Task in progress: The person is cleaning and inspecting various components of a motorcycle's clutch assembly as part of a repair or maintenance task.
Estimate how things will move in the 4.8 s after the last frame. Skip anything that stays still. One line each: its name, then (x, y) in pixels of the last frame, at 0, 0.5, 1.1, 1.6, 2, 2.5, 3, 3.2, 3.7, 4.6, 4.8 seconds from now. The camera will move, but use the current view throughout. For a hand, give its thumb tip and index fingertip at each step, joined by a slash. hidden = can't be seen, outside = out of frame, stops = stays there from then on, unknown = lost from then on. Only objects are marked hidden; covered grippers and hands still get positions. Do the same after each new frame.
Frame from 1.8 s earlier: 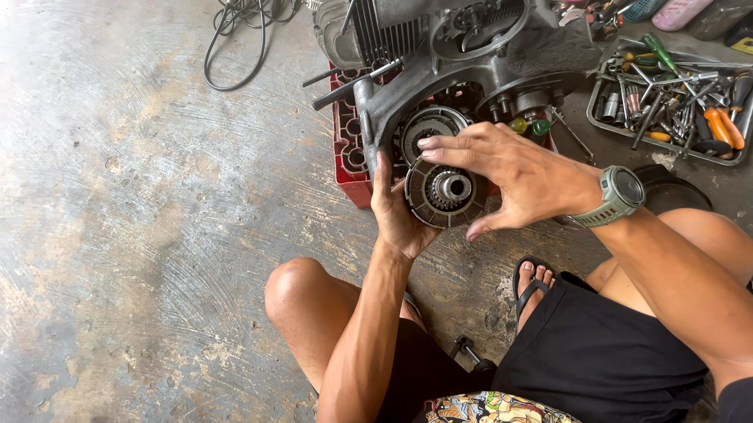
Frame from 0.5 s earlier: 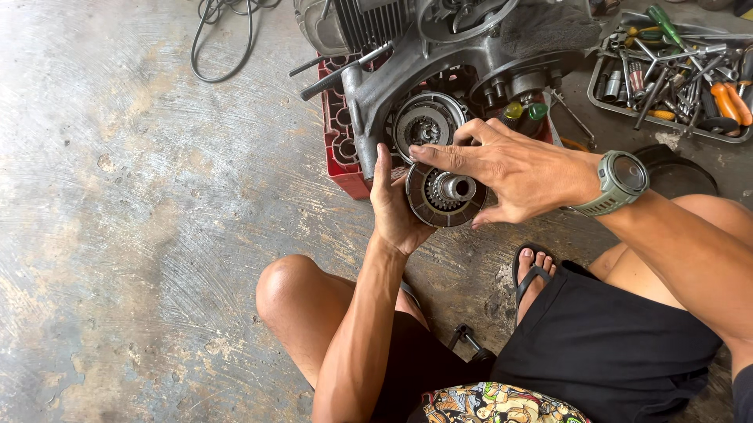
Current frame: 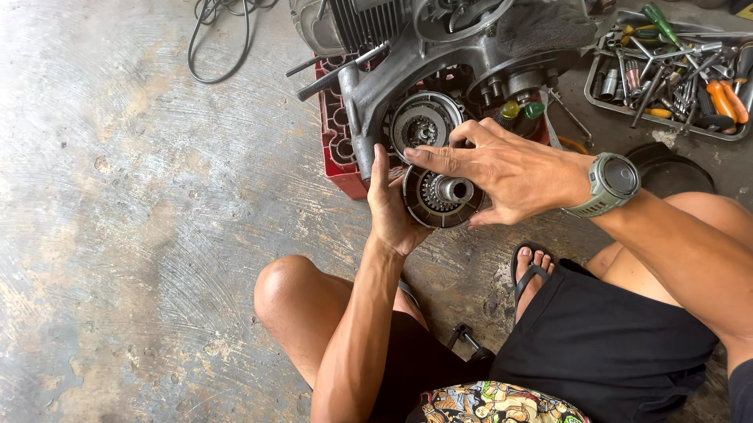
round clutch assembly with geared hub: (444, 190) (443, 190) (377, 164) (386, 171) (401, 171) (427, 172) (438, 179) (435, 179) (435, 181) (438, 172) (426, 163)
dark gray rag: (541, 34) (541, 34) (541, 34) (541, 34) (541, 34) (531, 21) (450, 152) (455, 157) (454, 166) (454, 163) (452, 189)
left hand: (379, 147)/(452, 146) (378, 146)/(450, 146) (298, 156)/(370, 126) (310, 159)/(375, 128) (330, 156)/(391, 129) (359, 148)/(427, 132) (398, 160)/(429, 149) (392, 159)/(429, 147) (405, 158)/(435, 142) (399, 154)/(424, 130) (382, 151)/(402, 116)
right hand: (471, 232)/(411, 154) (469, 232)/(414, 150) (485, 160)/(491, 76) (466, 169)/(465, 108) (536, 62)/(534, 22) (547, 10)/(555, 11) (450, 199)/(455, 146) (460, 198)/(457, 149) (450, 194)/(451, 153) (479, 164)/(475, 142) (467, 197)/(469, 174)

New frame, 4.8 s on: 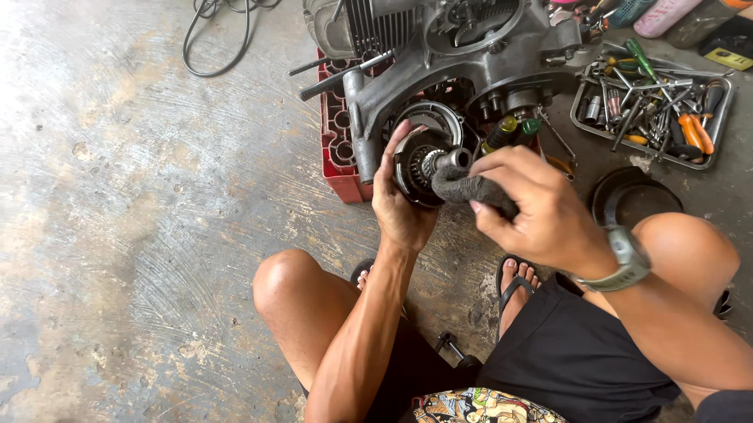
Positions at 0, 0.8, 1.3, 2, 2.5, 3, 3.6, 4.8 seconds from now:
dark gray rag: (471, 188) (440, 189) (445, 185) (494, 199) (440, 212) (507, 201) (486, 178) (502, 192)
left hand: (387, 154)/(407, 122) (384, 169)/(394, 133) (390, 165)/(398, 130) (374, 157)/(399, 121) (371, 163)/(392, 126) (374, 152)/(407, 117) (379, 151)/(415, 125) (383, 164)/(414, 139)
right hand: (472, 202)/(474, 180) (454, 186)/(435, 166) (439, 188)/(438, 163) (492, 205)/(501, 199) (433, 224)/(429, 220) (500, 199)/(514, 198) (460, 208)/(456, 216) (497, 196)/(480, 194)

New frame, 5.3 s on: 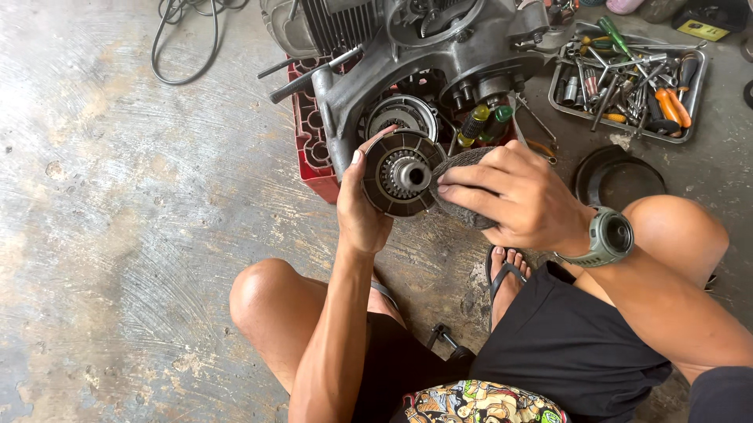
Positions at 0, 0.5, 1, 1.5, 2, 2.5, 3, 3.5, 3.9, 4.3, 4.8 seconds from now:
round clutch assembly with geared hub: (404, 173) (400, 167) (407, 167) (423, 176) (432, 183) (429, 187) (429, 180) (420, 181) (420, 184) (425, 193) (438, 187)
dark gray rag: (467, 186) (465, 174) (472, 163) (471, 170) (464, 160) (446, 171) (447, 167) (453, 170) (478, 155) (479, 155) (543, 113)
left hand: (359, 155)/(391, 130) (350, 147)/(385, 128) (359, 155)/(389, 122) (380, 162)/(408, 131) (401, 163)/(430, 140) (398, 158)/(423, 140) (395, 158)/(421, 135) (395, 162)/(419, 136) (396, 159)/(421, 137) (398, 170)/(418, 159) (391, 158)/(428, 147)
right hand: (478, 197)/(442, 189) (471, 195)/(454, 174) (467, 169)/(459, 150) (457, 151)/(461, 160) (458, 157)/(458, 181) (436, 180)/(444, 168) (440, 177)/(445, 153) (422, 199)/(417, 172) (426, 198)/(414, 179) (439, 208)/(419, 195) (585, 95)/(557, 72)

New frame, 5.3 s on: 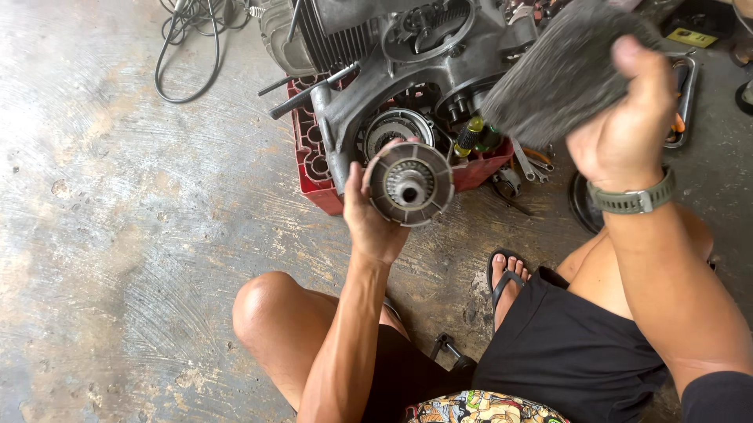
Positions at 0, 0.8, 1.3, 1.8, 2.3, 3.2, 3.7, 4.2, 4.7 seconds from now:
round clutch assembly with geared hub: (409, 184) (348, 158) (350, 127) (342, 156) (326, 152) (373, 147) (402, 138) stops
dark gray rag: (565, 73) (500, 56) (499, 46) stops
steel clutch ring plate with inner teeth: (391, 137) (391, 137) (391, 137) (390, 146) (390, 129) (461, 74) (507, 65) (498, 72) (498, 75)
left hand: (353, 166)/(399, 142) (300, 160)/(326, 139) (290, 118)/(333, 99) (282, 145)/(316, 132) (277, 141)/(309, 136) (346, 138)/(355, 134) (381, 121)/(376, 126) (385, 127)/(365, 124) (397, 141)/(373, 123)
right hand: (623, 48)/(605, 26) (465, 79)/(463, 55) (413, 117)/(410, 98) (391, 143)/(396, 127) (397, 120)/(404, 115) (464, 63)/(476, 50) (502, 63)/(508, 52) (490, 69)/(499, 58) (487, 70)/(496, 60)

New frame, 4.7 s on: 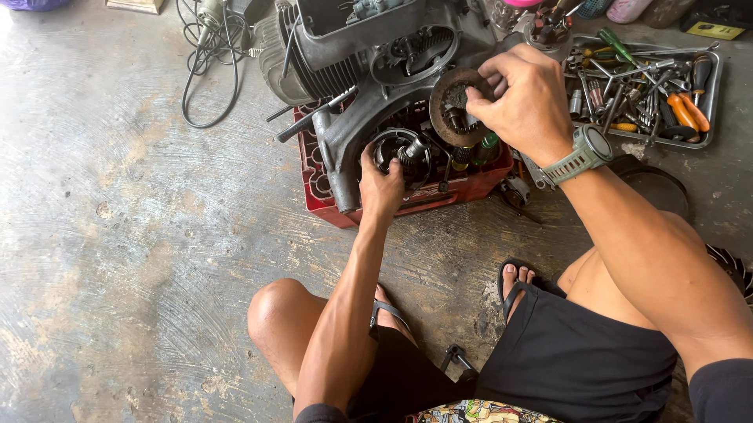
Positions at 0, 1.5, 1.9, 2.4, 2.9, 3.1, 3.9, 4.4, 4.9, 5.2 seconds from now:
dark gray rag: (480, 59) (480, 59) (480, 59) (480, 59) (480, 59) (485, 74) (466, 96) (473, 101) (464, 121) (458, 118)
steel clutch ring plate with inner teeth: (462, 107) (462, 107) (478, 94) (446, 107) (419, 115) (425, 116) (443, 121) (447, 130) (443, 150) (440, 146)
left hand: (393, 160)/(372, 143) (390, 139)/(369, 137) (381, 137)/(352, 146) (413, 123)/(420, 104) (390, 129)/(401, 112) (391, 131)/(406, 120) (415, 131)/(402, 101) (486, 173)/(402, 89) (470, 190)/(428, 103) (464, 179)/(419, 101)
right hand: (472, 91)/(480, 82) (469, 92)/(479, 82) (487, 78)/(499, 67) (461, 90)/(469, 74) (488, 130)/(475, 75) (492, 77)/(484, 66) (462, 106)/(469, 90) (468, 99)/(464, 100) (463, 120)/(454, 119) (460, 118)/(449, 117)

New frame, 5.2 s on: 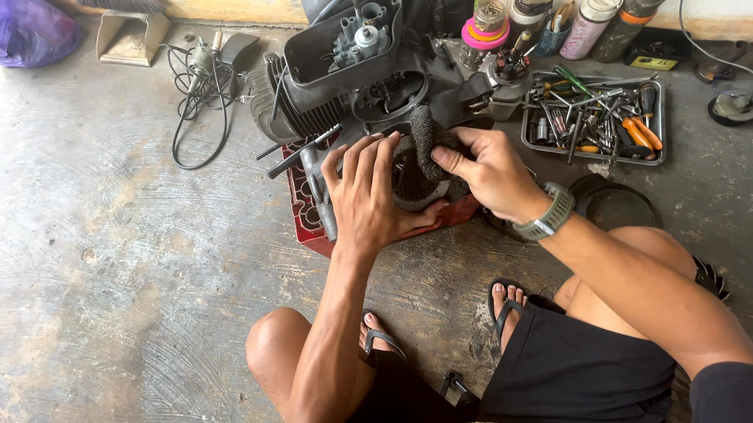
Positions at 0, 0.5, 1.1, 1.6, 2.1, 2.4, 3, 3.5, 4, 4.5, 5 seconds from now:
dark gray rag: (431, 147) (439, 161) (442, 145) (428, 168) (426, 181) (426, 165) (434, 163) (422, 174) (437, 154) (427, 177) (420, 174)
steel clutch ring plate with inner teeth: (418, 173) (407, 169) (410, 159) (402, 175) (411, 193) (420, 192) (409, 177) (412, 194) (409, 172) (412, 188) (420, 199)
left hand: (441, 201)/(395, 134) (438, 197)/(383, 131) (436, 200)/(366, 131) (439, 206)/(383, 133) (434, 233)/(403, 151) (441, 231)/(410, 147) (445, 208)/(385, 138) (439, 232)/(403, 148) (432, 211)/(374, 136) (437, 226)/(390, 151) (436, 240)/(409, 157)
right hand: (434, 148)/(424, 148) (433, 162)/(426, 166) (441, 151)/(434, 150) (429, 163)/(423, 167) (430, 174)/(432, 183) (428, 164)/(428, 172) (440, 165)/(437, 174) (435, 170)/(429, 173) (438, 160)/(432, 157) (433, 169)/(433, 177) (422, 175)/(420, 176)

